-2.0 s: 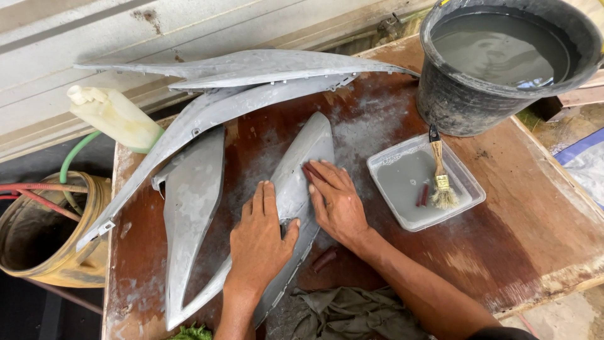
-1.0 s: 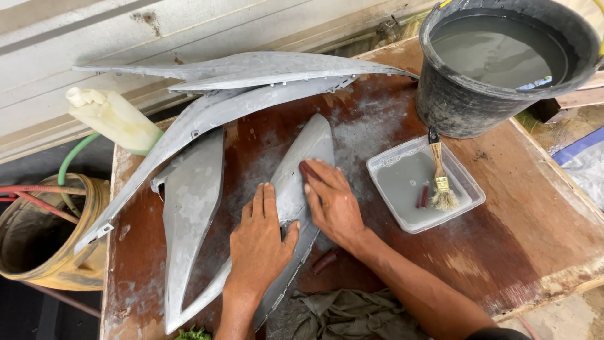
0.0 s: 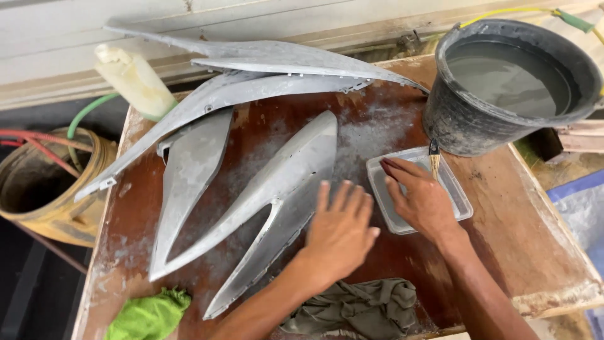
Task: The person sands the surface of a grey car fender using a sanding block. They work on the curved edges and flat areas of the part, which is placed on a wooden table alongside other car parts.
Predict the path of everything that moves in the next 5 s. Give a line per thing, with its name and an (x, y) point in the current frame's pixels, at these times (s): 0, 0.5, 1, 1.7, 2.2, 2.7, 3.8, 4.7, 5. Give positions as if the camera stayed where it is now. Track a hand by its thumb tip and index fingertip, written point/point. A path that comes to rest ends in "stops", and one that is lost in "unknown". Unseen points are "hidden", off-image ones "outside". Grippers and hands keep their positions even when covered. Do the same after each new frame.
reddish-brown sanding block: (388, 167) (392, 181) (400, 177) (282, 190) (264, 204) (284, 185) (286, 210) stops
grey zigzag-shaped fender panel: (269, 186) (269, 186) (269, 186) (269, 186) (253, 197) (258, 187) (263, 189) stops
left hand: (375, 229)/(365, 197) (399, 217)/(386, 205) (397, 211)/(389, 193) (172, 238)/(155, 223) (181, 230)/(159, 218) (225, 249)/(227, 237) (262, 249)/(261, 245) stops
right hand: (390, 181)/(386, 166) (398, 193)/(393, 184) (406, 189)/(400, 182) (282, 199)/(274, 189) (264, 212)/(258, 199) (286, 196)/(278, 183) (287, 221)/(281, 211) (287, 219)/(286, 210) (285, 214)/(282, 209)

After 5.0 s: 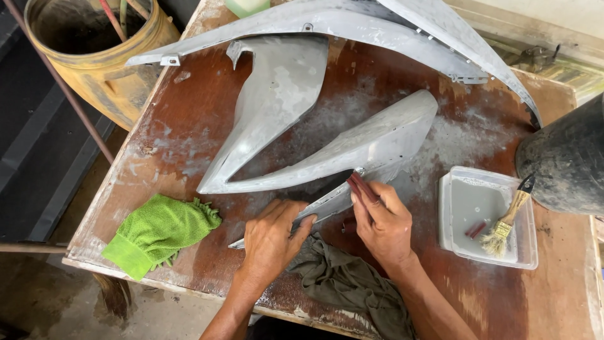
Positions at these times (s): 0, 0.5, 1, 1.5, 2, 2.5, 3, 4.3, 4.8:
reddish-brown sanding block: (361, 187) (342, 201) (326, 212) (345, 202) (367, 185) (361, 192) (368, 184) (371, 185) (348, 197)
right hand: (354, 193)/(353, 187) (340, 206)/(337, 195) (320, 221)/(317, 212) (341, 209)/(339, 200) (360, 192)/(360, 185) (351, 198)/(351, 192) (359, 189)/(357, 186) (363, 190)/(361, 184) (343, 204)/(342, 196)

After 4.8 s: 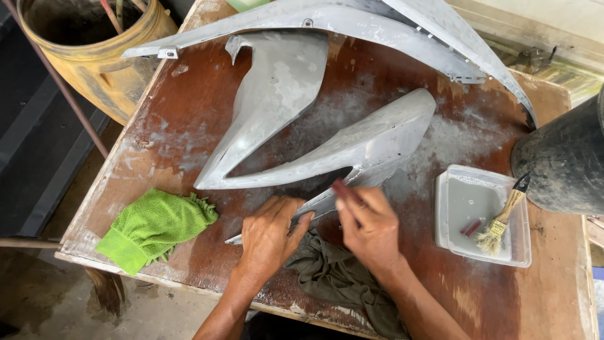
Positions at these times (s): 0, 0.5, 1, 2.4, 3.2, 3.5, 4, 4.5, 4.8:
reddish-brown sanding block: (345, 193) (319, 210) (321, 207) (301, 223) (271, 235) (286, 227) (330, 208) (347, 196) (311, 214)
left hand: (309, 213)/(304, 210) (309, 216)/(303, 210) (306, 217)/(302, 211) (268, 240)/(261, 236) (263, 238)/(253, 234) (268, 240)/(254, 236) (270, 239)/(257, 235) (269, 240)/(261, 232) (269, 239)/(260, 230)
right hand: (340, 199)/(339, 192) (311, 216)/(308, 209) (315, 213)/(311, 208) (300, 231)/(295, 221) (269, 242)/(266, 231) (285, 236)/(277, 222) (327, 219)/(322, 207) (341, 201)/(338, 192) (308, 225)/(303, 212)

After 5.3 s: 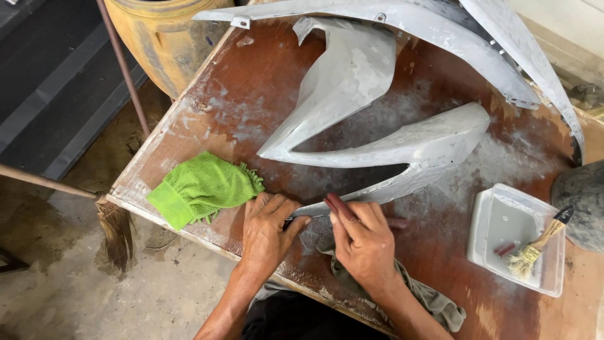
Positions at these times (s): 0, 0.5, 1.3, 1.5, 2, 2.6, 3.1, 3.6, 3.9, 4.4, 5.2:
reddish-brown sanding block: (339, 207) (307, 210) (349, 207) (375, 201) (338, 211) (343, 210) (369, 204) (401, 186) (400, 191) (409, 182) (402, 185)
left hand: (308, 221)/(302, 211) (300, 222)/(300, 211) (309, 221)/(301, 208) (309, 220)/(303, 209) (310, 221)/(301, 211) (308, 221)/(300, 210) (314, 217)/(315, 199) (324, 214)/(324, 202) stops
right hand: (333, 217)/(331, 203) (303, 220)/(301, 206) (344, 219)/(344, 204) (368, 211)/(369, 199) (333, 217)/(331, 203) (339, 218)/(336, 204) (362, 215)/(363, 203) (391, 196)/(394, 182) (392, 197)/(392, 183) (399, 190)/(400, 180) (391, 195)/(397, 181)

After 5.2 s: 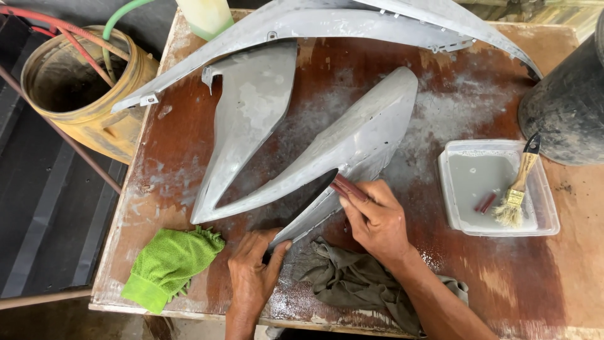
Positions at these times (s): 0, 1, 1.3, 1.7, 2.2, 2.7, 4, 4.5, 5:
reddish-brown sanding block: (347, 188) (352, 174) (354, 174) (357, 175) (346, 196) (342, 189) (310, 226) (301, 232) (314, 222)
right hand: (342, 201)/(340, 187) (346, 186)/(345, 173) (347, 187)/(345, 173) (351, 189)/(351, 173) (341, 205)/(336, 191) (339, 197)/(335, 186) (311, 236)/(301, 224) (303, 245)/(293, 229) (314, 232)/(302, 218)

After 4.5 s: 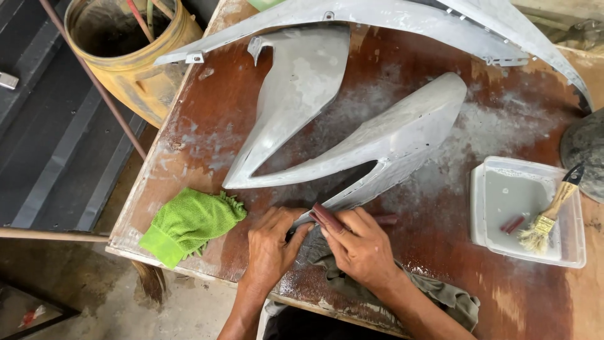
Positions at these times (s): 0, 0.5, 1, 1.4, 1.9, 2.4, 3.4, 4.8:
reddish-brown sanding block: (326, 217) (341, 210) (335, 213) (331, 213) (302, 229) (283, 238) (355, 200) (376, 179)
left hand: (310, 227)/(308, 215) (310, 226)/(305, 218) (310, 227)/(304, 215) (301, 236)/(285, 228) (285, 242)/(279, 233) (278, 242)/(276, 231) (312, 229)/(307, 204) (309, 224)/(309, 212)
right hand: (325, 230)/(319, 213) (338, 219)/(331, 203) (334, 223)/(327, 209) (330, 225)/(327, 212) (301, 240)/(294, 222) (285, 246)/(280, 239) (351, 213)/(348, 199) (372, 193)/(370, 179)

